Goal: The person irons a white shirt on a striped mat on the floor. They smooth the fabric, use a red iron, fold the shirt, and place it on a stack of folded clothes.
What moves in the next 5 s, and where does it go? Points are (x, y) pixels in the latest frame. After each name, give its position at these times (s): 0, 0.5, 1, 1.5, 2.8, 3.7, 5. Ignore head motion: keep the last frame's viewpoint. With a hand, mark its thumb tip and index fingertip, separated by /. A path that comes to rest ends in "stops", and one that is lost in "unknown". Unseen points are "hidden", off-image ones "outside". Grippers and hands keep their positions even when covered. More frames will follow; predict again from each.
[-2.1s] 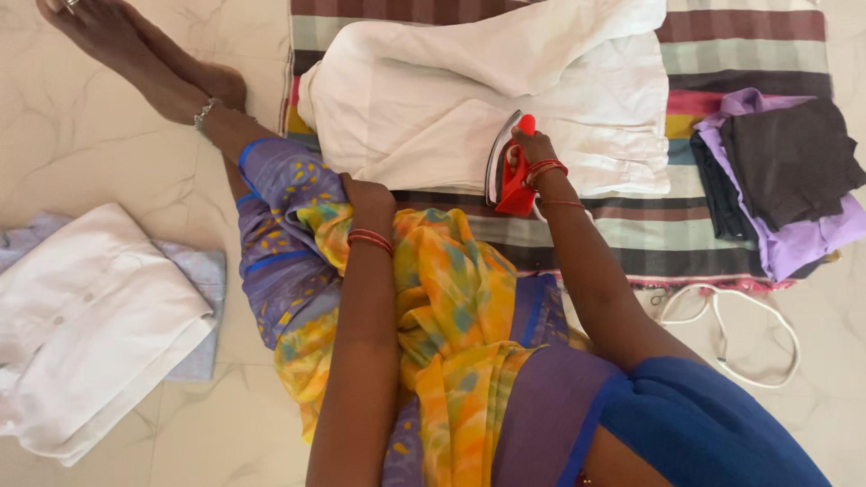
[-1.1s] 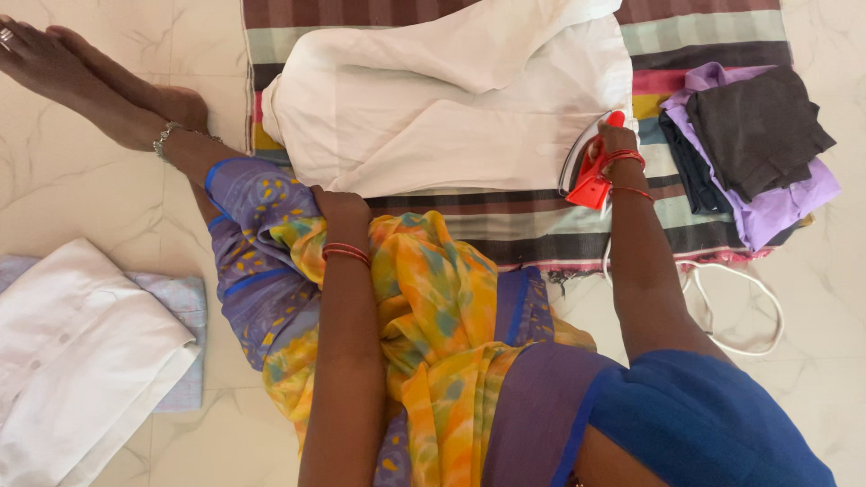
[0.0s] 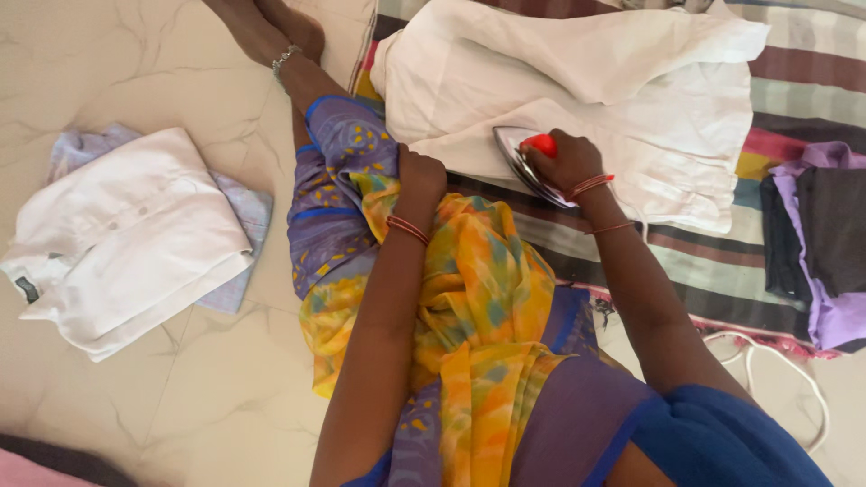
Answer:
red iron: (536, 165) (501, 169) (502, 172) (514, 156) (543, 172) (451, 167) (504, 153)
left hand: (440, 176)/(433, 177) (441, 173)/(434, 170) (453, 181)/(446, 153) (446, 172)/(433, 159) (440, 170)/(434, 168) (429, 159)/(426, 158) (433, 173)/(423, 169)
right hand: (528, 153)/(551, 152) (483, 161)/(507, 150) (488, 167)/(505, 159) (506, 135)/(530, 136) (537, 145)/(561, 148) (439, 165)/(455, 159) (516, 119)/(507, 131)

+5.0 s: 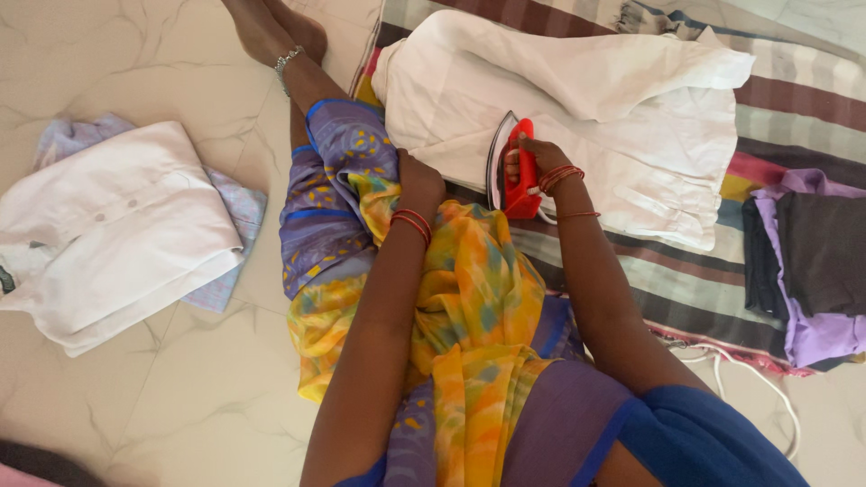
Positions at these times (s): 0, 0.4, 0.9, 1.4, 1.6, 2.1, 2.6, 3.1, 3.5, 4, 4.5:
red iron: (514, 168) (518, 179) (526, 182) (551, 174) (559, 189) (567, 186) (574, 191) (594, 281) (593, 303) stops
off-white gathered garment: (562, 124) (562, 124) (562, 124) (562, 124) (562, 124) (562, 124) (562, 124) (562, 124) (570, 105) (565, 98) (556, 106)
left hand: (437, 183)/(427, 179) (435, 178)/(425, 170) (434, 176)/(425, 171) (436, 180)/(426, 175) (442, 187)/(427, 177) (439, 181)/(427, 176) (442, 187)/(428, 179) (448, 173)/(431, 171) (451, 150)/(439, 149) (450, 147)/(439, 149) (447, 145)/(438, 116)
right hand: (523, 134)/(512, 146) (527, 150)/(517, 160) (539, 151)/(531, 164) (566, 143)/(558, 159) (574, 157)/(565, 169) (584, 153)/(572, 164) (590, 160)/(579, 172) (609, 248)/(619, 259) (549, 100)/(549, 86) (542, 114)/(537, 106) (493, 94)/(496, 88)

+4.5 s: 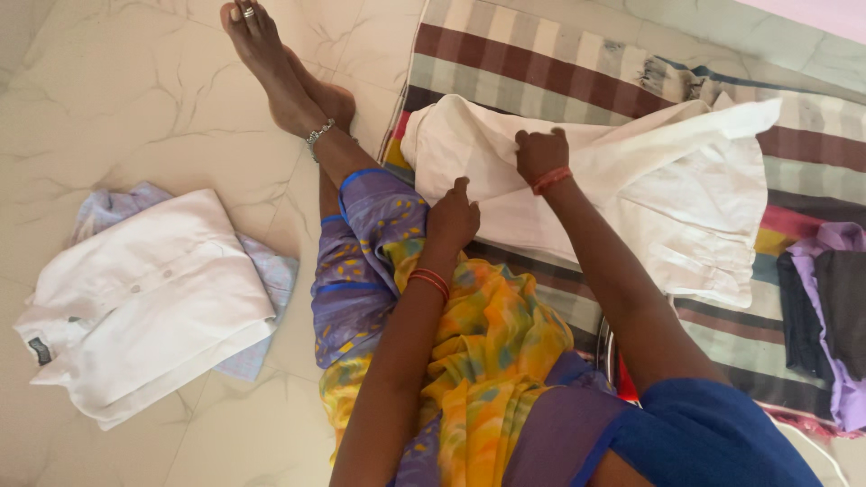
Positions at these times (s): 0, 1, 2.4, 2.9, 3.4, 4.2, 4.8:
off-white gathered garment: (589, 196) (589, 196) (581, 213) (579, 208) (585, 204) (582, 207) (588, 212)
left hand: (476, 205)/(466, 179) (474, 196)/(475, 192) (456, 198)/(459, 194) (454, 202)/(456, 186) (459, 192)/(457, 187) stops
right hand: (517, 154)/(519, 148) (600, 282)/(616, 291) (706, 220)/(715, 219) (661, 288)/(642, 265) (724, 238)/(719, 243) (739, 229)/(739, 222) (451, 153)/(466, 144)

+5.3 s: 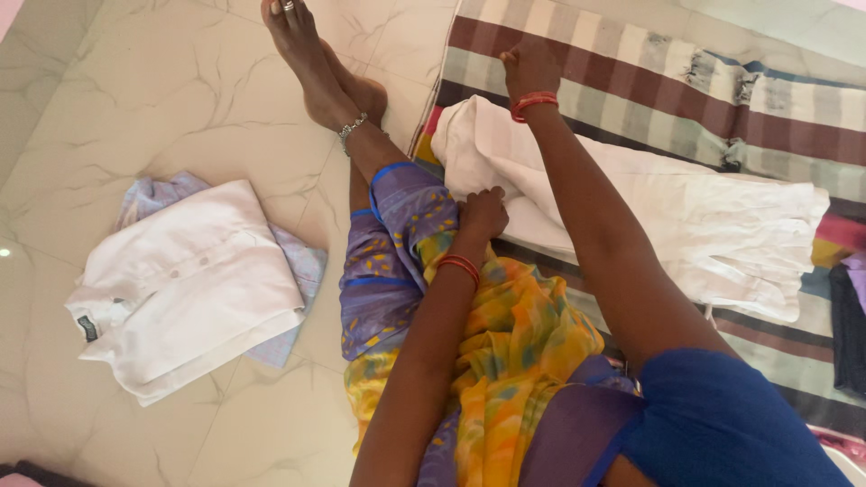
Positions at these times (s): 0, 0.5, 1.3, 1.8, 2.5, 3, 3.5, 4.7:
red iron: (671, 361) (671, 361) (671, 361) (660, 351) (650, 232) (614, 194) (615, 186) (617, 193)
off-white gathered garment: (629, 214) (625, 200) (625, 205) (618, 199) stops
left hand: (499, 207)/(500, 193) (495, 208)/(497, 198) (491, 201)/(492, 191) (499, 244)/(492, 241) (479, 216)/(468, 208) (433, 183)/(400, 153) (445, 173)/(430, 169) (443, 172)/(423, 162)
right hand: (497, 61)/(507, 76) (536, 73)/(539, 76) (578, 225)/(574, 206) (656, 339)/(676, 345) (653, 223)/(657, 218) (623, 199)/(649, 173) stops

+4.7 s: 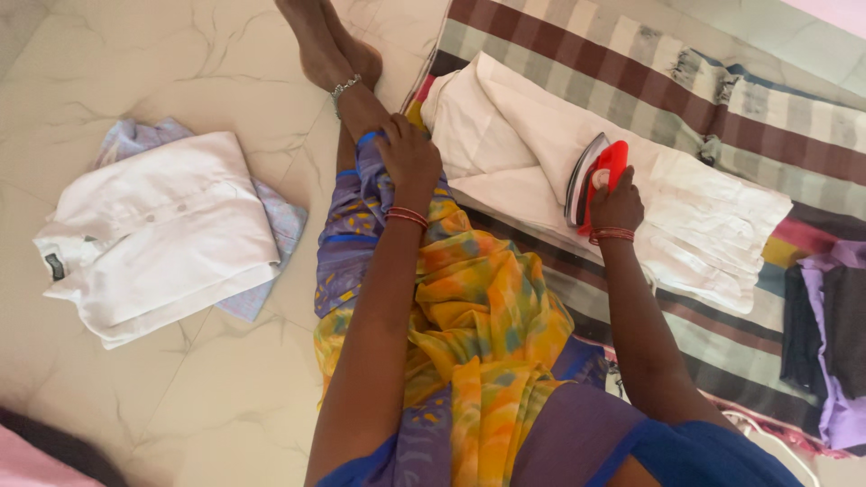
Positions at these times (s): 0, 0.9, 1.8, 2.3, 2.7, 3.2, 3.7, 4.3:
red iron: (597, 185) (598, 177) (593, 186) (593, 188) (591, 189) (587, 183) (633, 179) (645, 182)
left hand: (428, 141)/(408, 129) (422, 136)/(413, 133) (453, 196)/(448, 194) (399, 135)/(375, 99) (393, 121)/(369, 111) (433, 173)/(422, 170) (441, 191)/(432, 188) (443, 197)/(434, 194)
right hand: (603, 187)/(634, 165) (602, 179)/(632, 157) (601, 187)/(631, 166) (602, 192)/(632, 168) (598, 194)/(628, 171) (595, 184)/(615, 165) (636, 178)/(643, 171) (651, 173)/(654, 175)

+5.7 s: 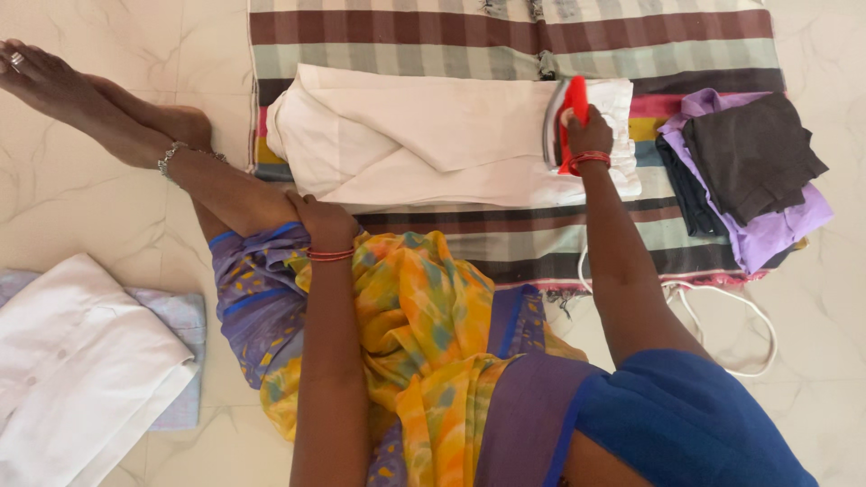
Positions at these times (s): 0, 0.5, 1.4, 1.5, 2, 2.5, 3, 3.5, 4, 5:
red iron: (567, 126) (606, 141) (407, 135) (396, 145) (407, 144) (402, 141) (402, 138) (404, 139) (397, 142) (377, 110)
left hand: (351, 223)/(332, 219) (346, 220)/(333, 222) (316, 212)/(289, 201) (308, 205)/(274, 190) (268, 176)/(256, 167) (288, 188)/(281, 181) (340, 221)/(309, 201) (332, 221)/(277, 221) (307, 196)/(296, 190) (299, 185)/(284, 189)
right hand: (571, 112)/(585, 106) (614, 124)/(621, 123) (416, 127)/(416, 114) (396, 136)/(403, 121) (408, 136)/(414, 124) (402, 134)/(411, 121) (403, 132)/(410, 121) (404, 131)/(411, 121) (399, 135)/(401, 117) (377, 100)/(383, 91)

